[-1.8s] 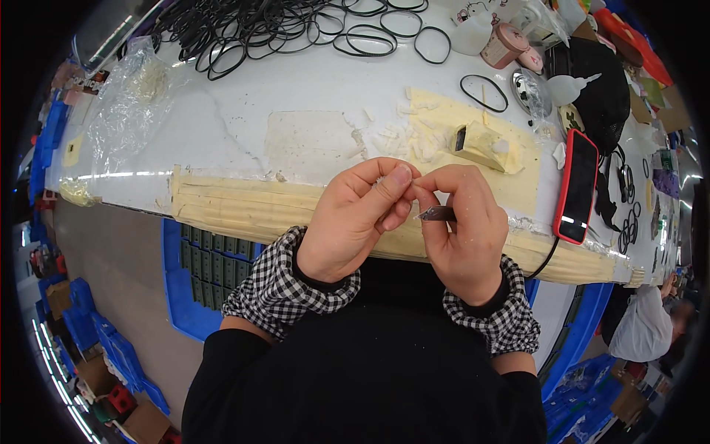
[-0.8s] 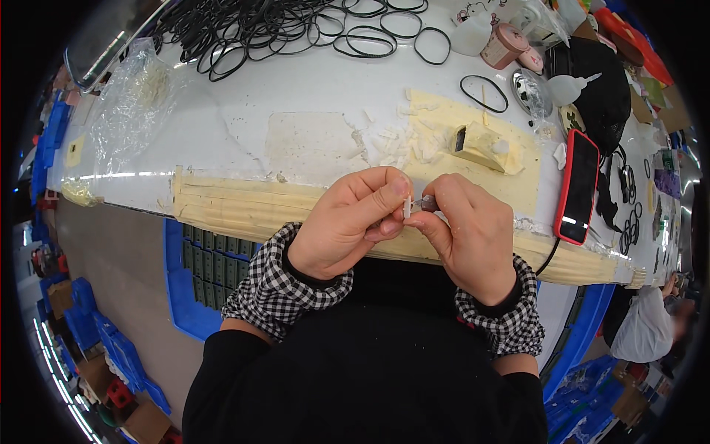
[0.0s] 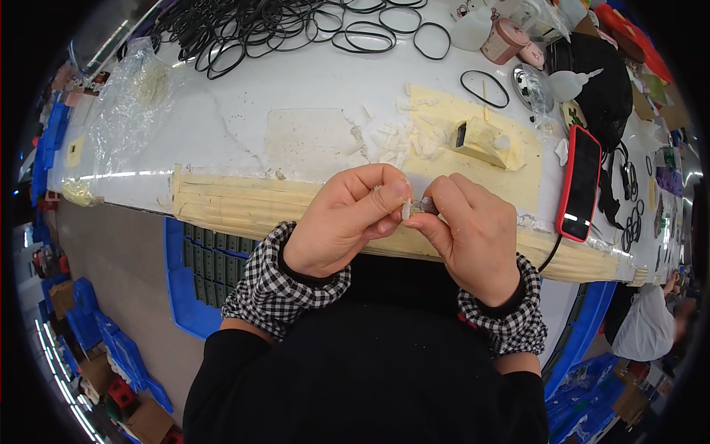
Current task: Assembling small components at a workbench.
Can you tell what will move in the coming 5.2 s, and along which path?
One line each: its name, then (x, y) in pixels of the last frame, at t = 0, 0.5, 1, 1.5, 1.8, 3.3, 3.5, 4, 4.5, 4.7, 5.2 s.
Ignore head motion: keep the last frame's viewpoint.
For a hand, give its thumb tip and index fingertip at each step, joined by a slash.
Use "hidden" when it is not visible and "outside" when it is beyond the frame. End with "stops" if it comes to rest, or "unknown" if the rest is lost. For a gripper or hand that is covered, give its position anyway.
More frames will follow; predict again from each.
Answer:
small metal trimming knife: (425, 205) (421, 207) (399, 210) (461, 209) (458, 217) (422, 199) (419, 201) (417, 204) stops
small white plastic piece: hidden hidden hidden (412, 188) (409, 195) (399, 204) stops
left hand: (399, 180)/(406, 198) (394, 176)/(400, 198) (311, 143)/(335, 142) (394, 180)/(404, 186) (395, 177)/(409, 190) (389, 173)/(396, 200) stops
right hand: (406, 219)/(440, 208) (403, 223)/(434, 210) (408, 214)/(401, 196) (422, 199)/(433, 194) (404, 217)/(429, 201) (392, 220)/(428, 200) (391, 222)/(425, 201) (391, 223)/(424, 207) (389, 224)/(421, 204) (389, 227)/(421, 207) (388, 228)/(425, 210)

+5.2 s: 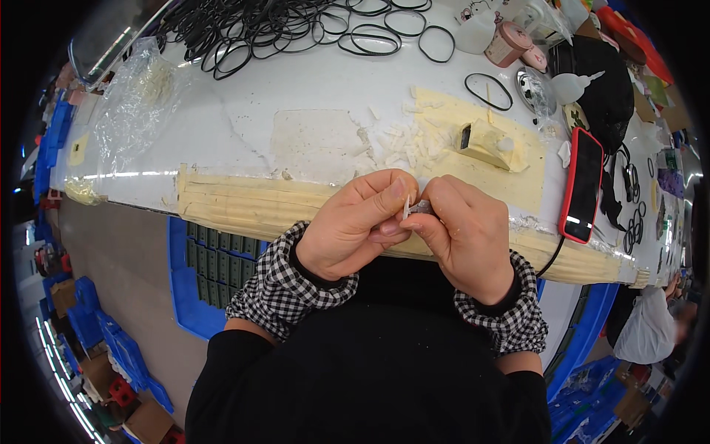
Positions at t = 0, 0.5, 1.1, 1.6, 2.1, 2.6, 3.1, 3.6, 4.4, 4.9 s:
small metal trimming knife: (422, 208) (471, 185) (415, 183) (451, 186) (416, 171) (436, 193) (463, 204) (486, 210) (495, 225) (478, 226)
small white plastic piece: (407, 206) (372, 172) hidden hidden hidden hidden hidden hidden hidden hidden
handful of white plastic pieces: hidden hidden (342, 185) (313, 181) (287, 177) hidden hidden hidden hidden hidden
pile of white plastic pieces: (404, 143) (404, 143) (404, 143) (404, 143) (404, 143) (404, 143) (404, 143) (404, 143) (400, 156) (398, 163)
left hand: (398, 175)/(401, 206) (356, 147)/(372, 167) (335, 144)/(360, 154) (383, 163)/(408, 167) (282, 139)/(302, 142) (154, 138)/(160, 133) (172, 65)/(166, 56) (351, 100)/(363, 78) (425, 193)/(447, 155) (367, 224)/(373, 163)
right hand: (393, 228)/(430, 211) (441, 191)/(457, 184) (419, 191)/(424, 182) (438, 182)/(447, 170) (442, 179)/(434, 136) (445, 192)/(427, 154) (459, 195)/(453, 169) (477, 197)/(475, 182) (481, 214)/(484, 202) (470, 222)/(467, 205)

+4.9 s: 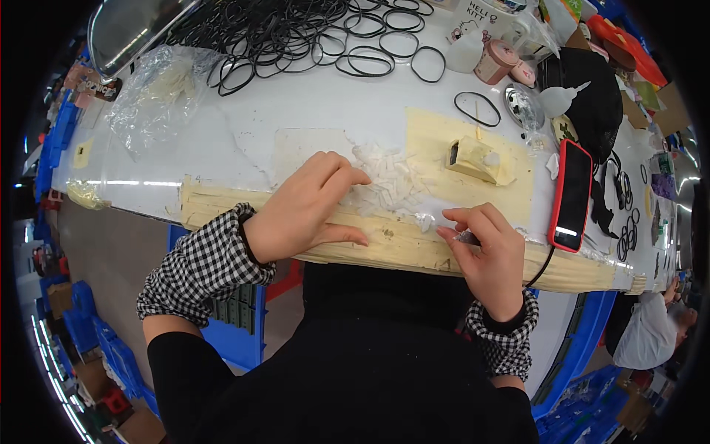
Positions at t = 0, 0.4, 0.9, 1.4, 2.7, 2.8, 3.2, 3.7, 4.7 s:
small metal trimming knife: (467, 238) (438, 235) (452, 253) (445, 210) (409, 219) (409, 220) (437, 213) (442, 204) (429, 230)
pile of white plastic pieces: (388, 178) (402, 182) (385, 163) stops
small white plastic piece: hidden hidden (415, 212) (393, 204) (392, 217) (390, 219) (331, 180) hidden hidden
small white plastic piece: hidden hidden hidden hidden hidden hidden hidden (411, 204) (393, 211)
left hand: (360, 237)/(366, 178) (376, 194)/(374, 168) (394, 213)/(410, 209) (377, 189)/(395, 196) (380, 196)/(392, 208) (376, 194)/(389, 206) (319, 159)/(340, 169) (380, 193)/(397, 180) (376, 200)/(388, 203)
right hand: (460, 234)/(456, 217) (441, 233)/(433, 220) (426, 217)/(426, 210) (406, 222)/(425, 199) (386, 235)/(420, 222) (390, 233)/(422, 221) (427, 216)/(436, 209) (418, 208)/(429, 195) (398, 222)/(408, 209)

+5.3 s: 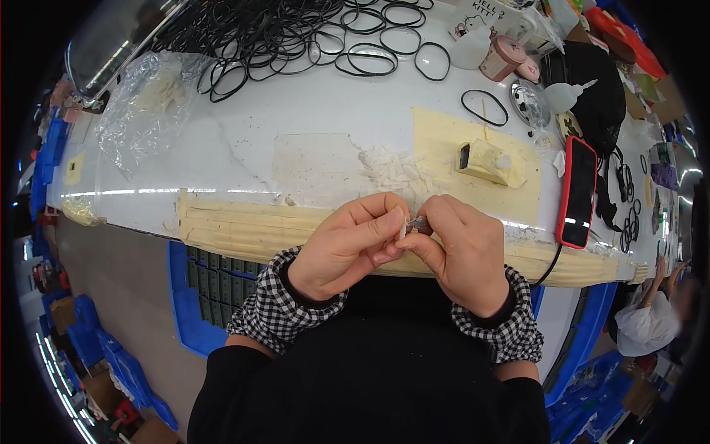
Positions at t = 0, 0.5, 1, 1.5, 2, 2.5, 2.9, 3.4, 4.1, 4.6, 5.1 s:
small metal trimming knife: (420, 224) (420, 225) (417, 227) (434, 219) (416, 207) (435, 211) (422, 220) (419, 223) (414, 225) (413, 228) (461, 198)
small white plastic piece: (403, 230) (402, 231) (400, 232) (388, 226) hidden hidden hidden hidden hidden hidden hidden
small white plastic piece: hidden hidden hidden hidden hidden (411, 205) (400, 224) (398, 229) (396, 232) (395, 234) (359, 202)
left hand: (396, 208)/(402, 228) (393, 210)/(400, 230) (394, 212)/(398, 231) (373, 201)/(382, 217) (329, 179)/(352, 172) (393, 202)/(401, 197) (387, 195)/(396, 220) (388, 200)/(397, 222) (387, 205)/(395, 221) (387, 207)/(394, 224) (345, 183)/(361, 193)
right hand: (394, 243)/(427, 225) (394, 245)/(424, 228) (393, 247)/(422, 228) (413, 231)/(436, 218) (416, 214)/(426, 206) (421, 217)/(430, 204) (395, 239)/(426, 220) (396, 241)/(428, 225) (395, 243)/(426, 227) (395, 246)/(425, 230) (425, 218)/(449, 206)

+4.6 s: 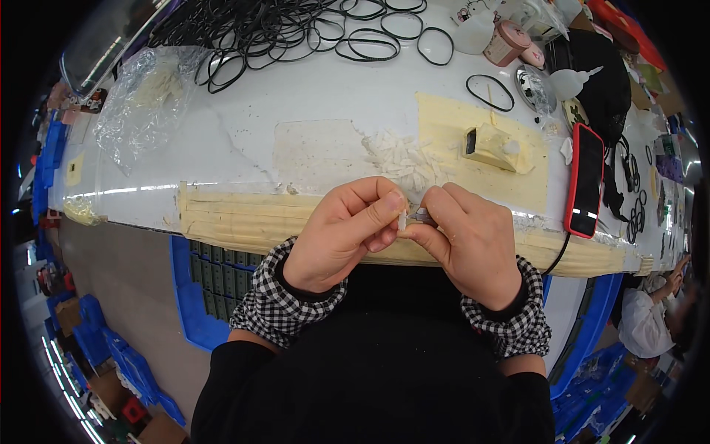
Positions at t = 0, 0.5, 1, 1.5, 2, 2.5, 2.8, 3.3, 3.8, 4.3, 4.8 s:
small metal trimming knife: (420, 215) (469, 184) (428, 187) (432, 201) (418, 210) (417, 210) (417, 212) (417, 213) (417, 215) (417, 221) (437, 229)
small white plastic piece: (402, 221) (363, 188) hidden hidden hidden hidden hidden hidden hidden hidden hidden
small white plastic piece: hidden hidden hidden (398, 206) (402, 217) (401, 217) (401, 217) (401, 217) (401, 218) (399, 224) (395, 217)
left hand: (393, 193)/(401, 210) (349, 169)/(366, 179) (351, 171)/(373, 164) (387, 179)/(397, 199) (389, 188)/(396, 203) (388, 188)/(398, 201) (389, 188)/(396, 202) (389, 188)/(397, 201) (390, 192)/(396, 202) (394, 196)/(395, 212) (383, 184)/(389, 204)
right hand: (402, 234)/(432, 217) (432, 204)/(457, 193) (419, 197)/(431, 188) (406, 223)/(426, 201) (398, 233)/(426, 216) (396, 231)/(426, 215) (397, 232)/(425, 215) (396, 233)/(424, 217) (397, 234)/(424, 214) (399, 239)/(423, 222) (408, 238)/(432, 223)

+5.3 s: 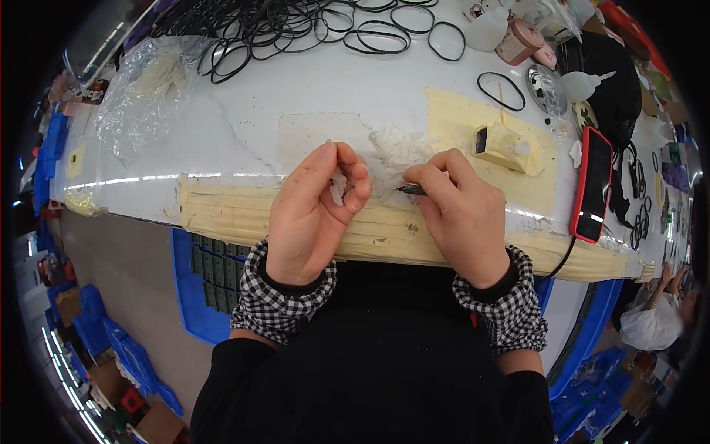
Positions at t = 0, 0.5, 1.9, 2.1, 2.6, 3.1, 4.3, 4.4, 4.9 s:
small metal trimming knife: (412, 190) (481, 208) (431, 209) (433, 206) (429, 207) (455, 192) (433, 209) stops
small white plastic piece: hidden (425, 190) (415, 206) (414, 206) (412, 207) (371, 178) hidden hidden hidden
left hand: (329, 151)/(354, 153) (403, 180)/(413, 184) (401, 189)/(409, 202) (401, 192)/(407, 204) (400, 192)/(405, 202) (353, 167)/(369, 161) (408, 191)/(415, 212) stops
right hand: (429, 191)/(421, 178) (433, 197)/(445, 188) (408, 223)/(438, 210) (409, 220)/(439, 207) (409, 223)/(440, 208) (444, 197)/(459, 190) (408, 229)/(440, 210) (408, 231)/(437, 210) (408, 230)/(433, 209)

